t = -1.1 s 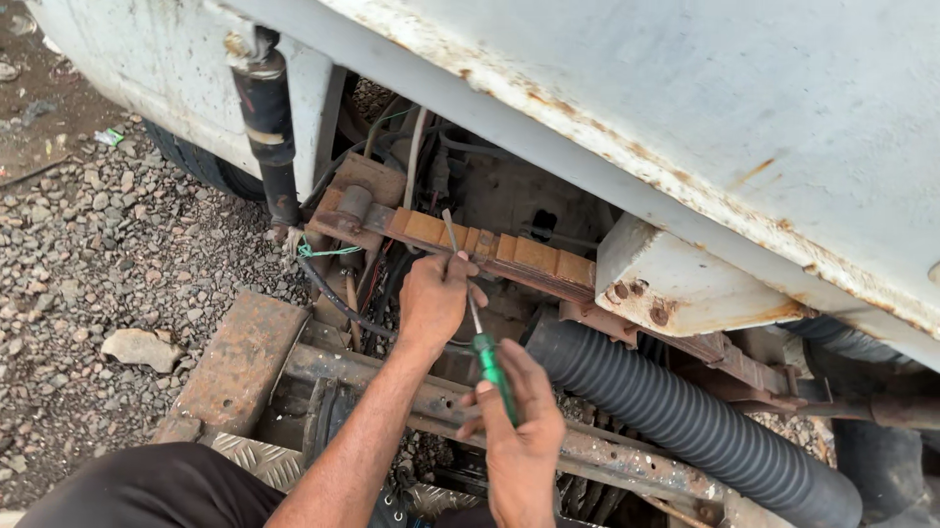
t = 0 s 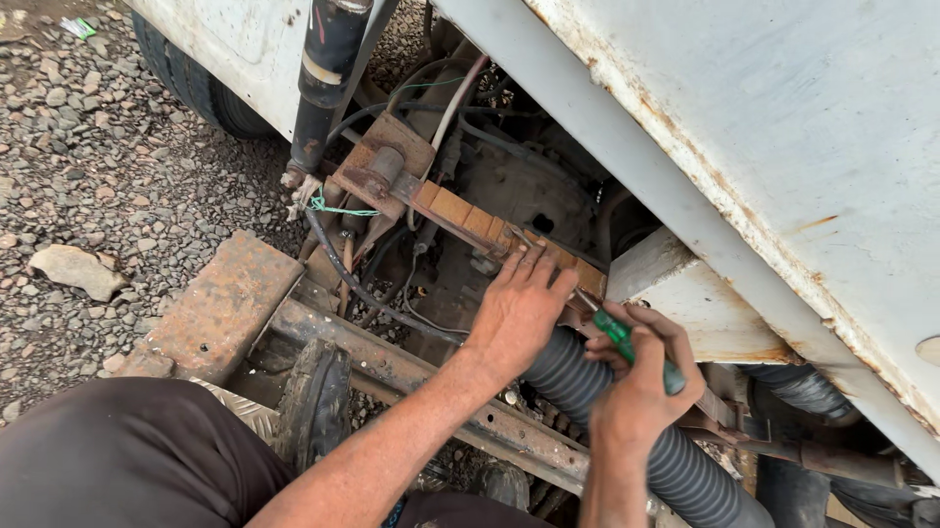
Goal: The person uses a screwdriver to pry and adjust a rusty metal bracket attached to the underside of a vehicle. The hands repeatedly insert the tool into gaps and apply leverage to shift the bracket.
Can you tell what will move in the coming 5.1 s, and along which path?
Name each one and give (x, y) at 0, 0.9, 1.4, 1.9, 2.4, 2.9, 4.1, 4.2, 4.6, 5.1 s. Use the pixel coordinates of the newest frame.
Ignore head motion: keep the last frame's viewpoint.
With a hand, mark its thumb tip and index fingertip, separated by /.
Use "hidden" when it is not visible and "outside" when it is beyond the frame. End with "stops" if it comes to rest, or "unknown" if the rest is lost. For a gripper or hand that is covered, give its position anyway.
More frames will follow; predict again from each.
green-handled screwdriver: (598, 312) (595, 323) (571, 322) (525, 349) (453, 302) (473, 344) (466, 366) (471, 367) (458, 367) (455, 362)
left hand: (541, 299)/(560, 268) (528, 304)/(559, 265) (545, 299)/(543, 273) (521, 290)/(515, 273) (507, 261)/(514, 251) (471, 302)/(504, 273) (485, 279)/(487, 263) (487, 280)/(487, 264) (489, 283)/(493, 303) (492, 272)/(483, 310)
right hand: (642, 326)/(631, 307) (644, 335)/(632, 320) (612, 339)/(604, 318) (512, 347)/(521, 311) (503, 335)/(448, 354) (487, 344)/(451, 338) (485, 338)/(464, 362) (490, 336)/(468, 363) (488, 334)/(462, 366) (482, 324)/(457, 356)

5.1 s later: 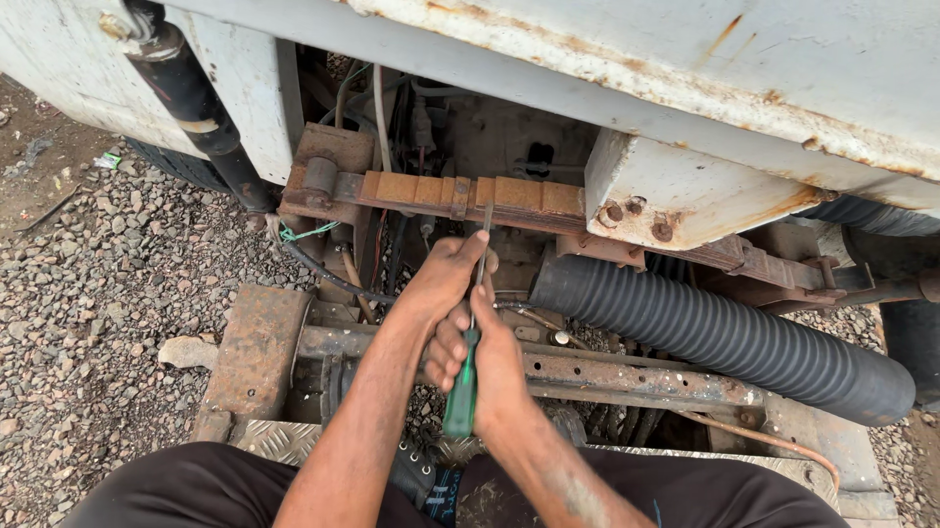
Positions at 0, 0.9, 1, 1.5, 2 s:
green-handled screwdriver: (473, 329) (491, 296) (493, 304) (486, 289) (490, 303)
left hand: (482, 229)/(489, 269) (493, 218)/(497, 252) (494, 223)/(497, 258) (483, 216)/(486, 251) (487, 226)/(488, 263)
right hand: (480, 286)/(465, 325) (490, 256)/(482, 292) (493, 265)/(486, 298) (485, 252)/(481, 286) (490, 271)/(486, 306)

